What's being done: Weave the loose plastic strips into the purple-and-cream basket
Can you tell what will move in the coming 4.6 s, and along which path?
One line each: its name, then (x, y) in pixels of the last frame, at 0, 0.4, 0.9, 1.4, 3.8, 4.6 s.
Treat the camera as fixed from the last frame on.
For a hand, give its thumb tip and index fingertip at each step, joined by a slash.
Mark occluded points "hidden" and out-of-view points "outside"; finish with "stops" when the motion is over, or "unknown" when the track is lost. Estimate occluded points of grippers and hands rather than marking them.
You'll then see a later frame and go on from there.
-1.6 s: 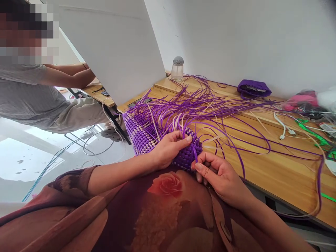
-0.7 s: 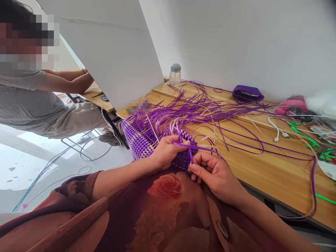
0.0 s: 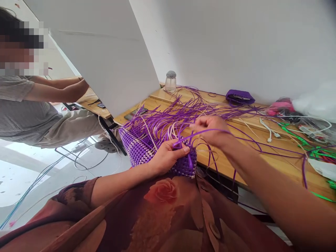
purple-and-cream woven basket: (155, 150) (155, 151) (157, 151) (157, 151) (169, 141) (168, 155)
long purple plastic strip: (205, 131) (226, 130) (225, 128) (220, 124) (254, 131) hidden
left hand: (193, 150)/(186, 154) (190, 147)/(187, 151) (192, 150)/(185, 150) (191, 151)/(185, 151) (211, 135)/(203, 135) (188, 138)/(182, 145)
right hand: (192, 123)/(197, 128) (222, 113)/(225, 124) (219, 134)/(211, 149) (205, 135)/(206, 147) (256, 119)/(252, 127) (201, 159)/(204, 150)

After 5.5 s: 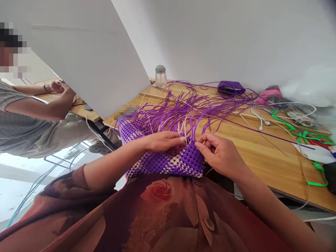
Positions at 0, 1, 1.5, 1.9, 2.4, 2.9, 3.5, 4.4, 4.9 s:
purple-and-cream woven basket: (159, 154) (158, 151) (157, 151) (157, 151) (154, 151) stops
long purple plastic strip: hidden (193, 132) (194, 134) (204, 131) (199, 149) (196, 164) (202, 174) (204, 173) (204, 173)
left hand: (191, 142)/(187, 148) (197, 150)/(190, 145) (195, 144)/(190, 145) (196, 152)/(190, 144) (195, 151)/(194, 146) (196, 148)/(191, 149) (195, 150)/(192, 147) (194, 148)/(190, 146) (194, 150)/(187, 147)
right hand: (196, 145)/(199, 148) (194, 138)/(196, 144) (198, 139)/(193, 131) (213, 129)/(205, 123) (198, 150)/(189, 139) (185, 156)/(185, 136) (190, 139)/(191, 139) (200, 135)/(198, 139) (189, 131)/(188, 134)

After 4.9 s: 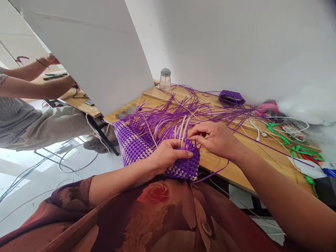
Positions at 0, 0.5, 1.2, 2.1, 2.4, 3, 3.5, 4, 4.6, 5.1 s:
long purple plastic strip: (205, 178) (200, 182) (202, 187) (203, 185) (203, 186) (201, 186) (191, 171) (200, 153) (190, 149) (197, 152)
left hand: (196, 155)/(189, 152) (195, 153)/(187, 150) (196, 154)/(186, 155) (195, 151)/(187, 154) (195, 150)/(186, 154) (196, 151)/(185, 156) (193, 150)/(185, 154) (192, 151)/(184, 153) (191, 148)/(185, 153) (192, 154)/(183, 155)
right hand: (192, 136)/(190, 138) (198, 150)/(194, 151) (195, 155)/(200, 162) (193, 144)/(192, 144) (193, 149)/(193, 144) (199, 154)/(198, 147) (193, 176)/(194, 179) (207, 175)/(197, 175) (192, 147)/(196, 151) (199, 146)/(201, 147)

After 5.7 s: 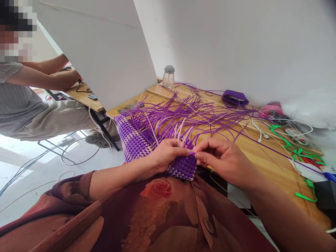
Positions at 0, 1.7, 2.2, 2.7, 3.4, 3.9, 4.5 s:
long purple plastic strip: (193, 151) hidden (193, 144) (203, 137) (194, 125) (198, 205) (196, 208)
left hand: (195, 153)/(185, 151) (196, 152)/(185, 151) (196, 153)/(187, 153) (196, 156)/(195, 151) (190, 150)/(187, 148) (191, 148)/(179, 148) (189, 147)/(178, 149)

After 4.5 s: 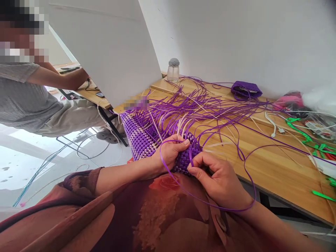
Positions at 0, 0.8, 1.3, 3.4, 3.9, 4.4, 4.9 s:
long purple plastic strip: (202, 202) (205, 171) (213, 128) (227, 120) (230, 121) (216, 124) (198, 127)
left hand: (195, 141)/(184, 144) (196, 139)/(190, 144) (197, 138)/(191, 144) (198, 141)/(190, 146) (187, 156)/(192, 146) (199, 155)/(197, 144) (199, 153)/(191, 141)
right hand: (190, 166)/(195, 171) (196, 140)/(196, 148) (198, 121)/(208, 125) (219, 117)/(226, 120) (245, 135)/(242, 135) (196, 143)/(183, 142) (199, 133)/(198, 138)

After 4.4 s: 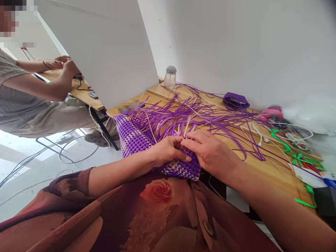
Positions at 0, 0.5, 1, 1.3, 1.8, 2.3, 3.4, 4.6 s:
long purple plastic strip: (210, 131) (193, 134) (198, 126) (201, 159) (205, 175) (207, 171) (208, 173) (207, 175)
left hand: (193, 162)/(192, 151) (194, 159)/(186, 148) (192, 159)/(186, 148) (193, 157)/(189, 152) (194, 155)/(190, 153) (194, 154)/(187, 153) (193, 152)/(183, 149) (193, 156)/(190, 151)
right hand: (191, 149)/(178, 148) (194, 140)/(193, 144) (201, 135)/(195, 128) (195, 147)/(192, 155) (191, 149)/(183, 145) (202, 131)/(200, 124) unknown

